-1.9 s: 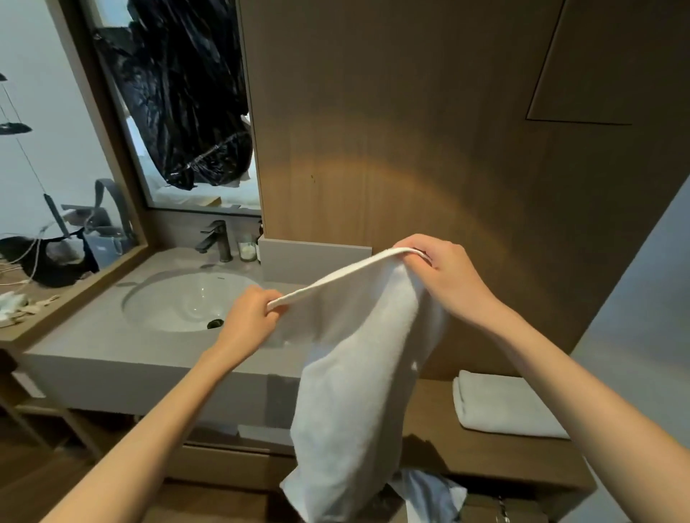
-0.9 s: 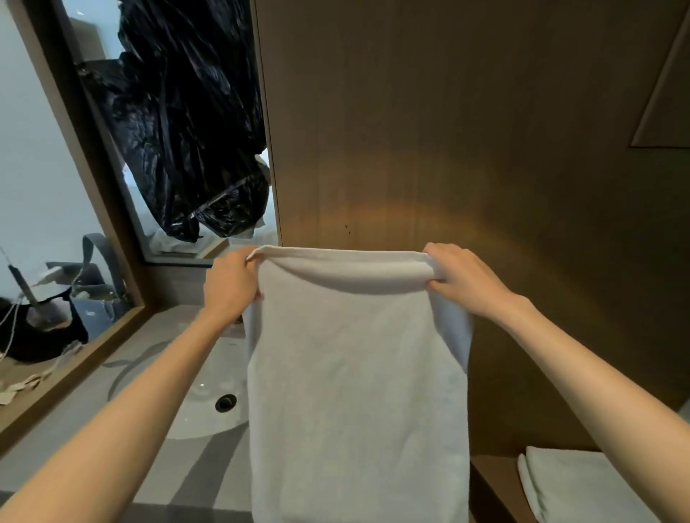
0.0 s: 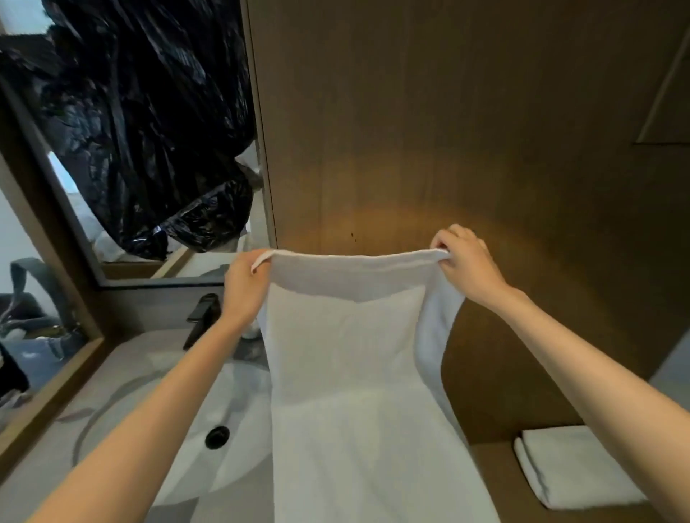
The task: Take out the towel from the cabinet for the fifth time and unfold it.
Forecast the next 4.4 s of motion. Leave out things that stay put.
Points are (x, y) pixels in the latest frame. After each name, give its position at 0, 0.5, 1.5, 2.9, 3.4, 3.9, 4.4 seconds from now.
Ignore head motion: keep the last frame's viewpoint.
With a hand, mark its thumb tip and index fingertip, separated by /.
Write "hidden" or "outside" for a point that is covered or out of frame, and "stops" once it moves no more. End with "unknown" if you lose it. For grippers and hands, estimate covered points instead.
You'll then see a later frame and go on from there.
white hand towel: (361, 410) (358, 482) (364, 449) (369, 470) (353, 481) (374, 510) outside
left hand: (266, 258)/(285, 252) (298, 476)/(318, 477) (390, 501)/(387, 469) (453, 488)/(465, 483) (443, 489)/(446, 475) (385, 405)/(401, 395) (398, 388)/(411, 368)
right hand: (437, 255)/(434, 256) (462, 473)/(446, 480) outside/(458, 501) (453, 479)/(453, 470) (437, 470)/(438, 455) (448, 466)/(454, 448) outside

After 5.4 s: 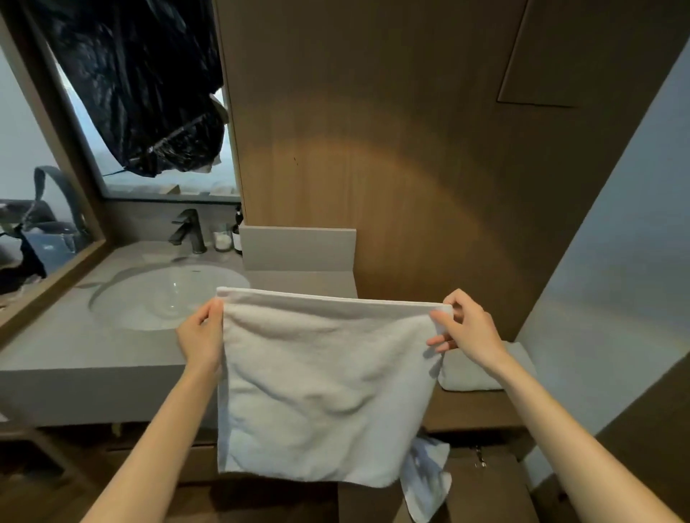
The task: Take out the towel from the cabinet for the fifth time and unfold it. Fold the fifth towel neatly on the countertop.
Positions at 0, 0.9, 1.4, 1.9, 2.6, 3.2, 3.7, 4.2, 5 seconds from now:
white hand towel: (326, 386) (295, 318) (302, 324) (303, 337) stops
left hand: (220, 302)/(229, 305) (230, 251)/(234, 255) (248, 262)/(253, 265) (303, 286)/(302, 273) (290, 277)/(288, 272) (267, 303)/(269, 292) (280, 325)/(278, 314) (250, 326)/(252, 313) (239, 392)/(263, 351)
right hand: (433, 311)/(443, 315) (369, 256)/(369, 254) (363, 265)/(360, 265) (309, 284)/(313, 285) (329, 288)/(333, 286) (335, 307)/(336, 297) (292, 328)/(297, 321) (337, 333)/(339, 317) (354, 360)/(353, 350)

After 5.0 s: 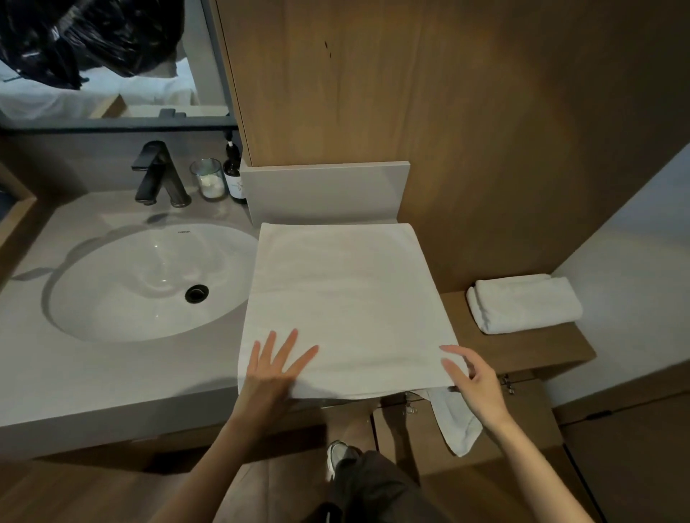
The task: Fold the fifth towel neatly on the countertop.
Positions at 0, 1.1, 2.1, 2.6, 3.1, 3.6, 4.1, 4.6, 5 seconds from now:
white hand towel: (345, 307) (344, 301) (342, 314) (318, 327) (316, 338) (316, 344) (325, 290) (340, 148) (345, 286)
left hand: (289, 406)/(311, 351) (239, 328)/(239, 331) (322, 324)/(333, 312) (312, 365)/(316, 363) (293, 297)/(302, 278) (287, 261)/(289, 249) (233, 173)/(237, 168) (192, 87)/(206, 74) (239, 280)/(243, 279)
right hand: (443, 361)/(440, 348) (461, 331)/(450, 334) (435, 357)/(421, 343) (395, 322)/(387, 301) (404, 286)/(397, 270) (423, 304)/(419, 288) (445, 197)/(437, 198) (490, 108)/(481, 106) (484, 281)/(474, 291)

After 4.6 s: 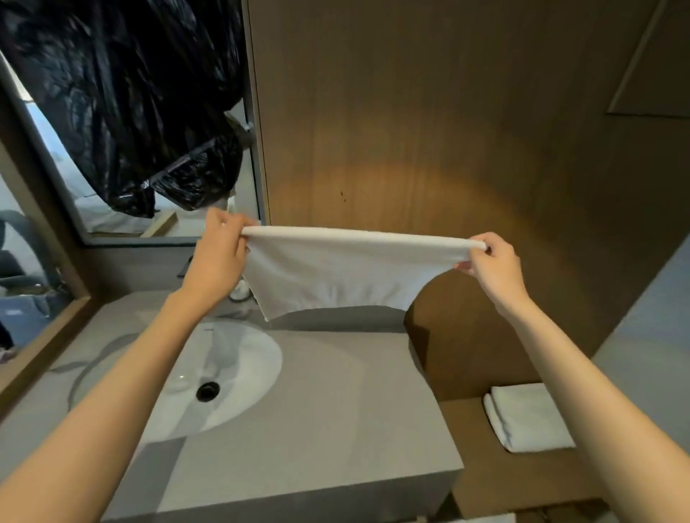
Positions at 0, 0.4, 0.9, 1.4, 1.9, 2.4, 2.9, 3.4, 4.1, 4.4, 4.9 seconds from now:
white hand towel: (350, 270) (352, 397) (347, 424) (344, 418) (344, 421) (340, 420) (341, 424) (341, 424) (345, 409) (344, 397) (340, 392)
left hand: (242, 235)/(253, 225) (255, 386)/(258, 386) (245, 428)/(238, 442) (255, 408)/(248, 433) (244, 425)/(243, 443) (304, 437)/(304, 417) (310, 511)/(315, 448) outside/(292, 467) (249, 425)/(244, 427) (252, 379)/(242, 396) (255, 366)/(249, 375)
right hand: (469, 247)/(461, 245) (485, 395)/(477, 405) (467, 431)/(464, 436) (437, 402)/(440, 410) (438, 417)/(445, 421) (441, 426)/(445, 416) (399, 452)/(397, 423) (424, 477)/(388, 443) (444, 422)/(440, 405) (433, 376)/(438, 372) (421, 369)/(425, 377)

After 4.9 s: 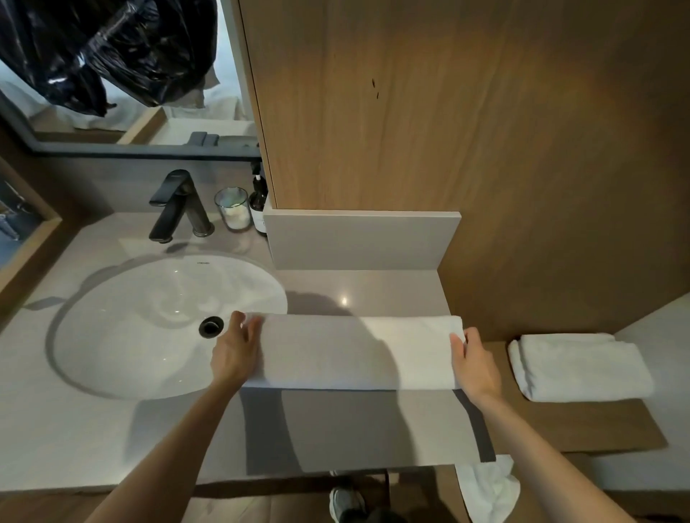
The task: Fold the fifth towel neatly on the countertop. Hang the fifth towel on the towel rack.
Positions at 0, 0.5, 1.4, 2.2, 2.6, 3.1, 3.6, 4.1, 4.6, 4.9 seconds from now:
white hand towel: (354, 352) (352, 355) (352, 355) (344, 358) (373, 350) outside hidden hidden hidden hidden
left hand: (253, 317)/(247, 325) (307, 334)/(306, 312) (288, 333)/(271, 313) (255, 294)/(252, 293) (378, 225)/(369, 198) unknown
right hand: (455, 334)/(459, 343) (405, 353)/(394, 314) (414, 355)/(430, 320) (425, 362)/(429, 330) (443, 291)/(451, 230) unknown

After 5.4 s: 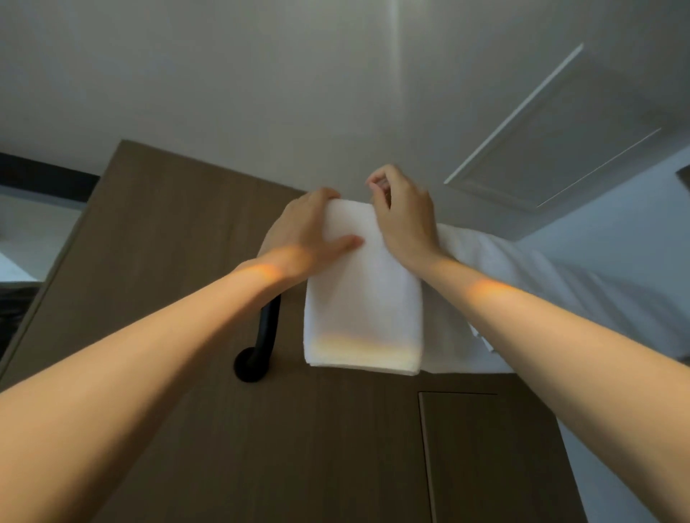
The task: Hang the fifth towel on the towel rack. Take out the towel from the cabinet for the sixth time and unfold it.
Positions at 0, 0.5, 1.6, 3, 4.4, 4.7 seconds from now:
white hand towel: (363, 286) (366, 289) (358, 276) (457, 297) hidden hidden
left hand: (360, 233)/(340, 190) (342, 289)/(294, 258) (335, 340)/(319, 288) outside/(409, 501) unknown
right hand: (378, 190)/(373, 190) (339, 208)/(347, 202) (377, 329)/(358, 270) outside/(506, 516) unknown

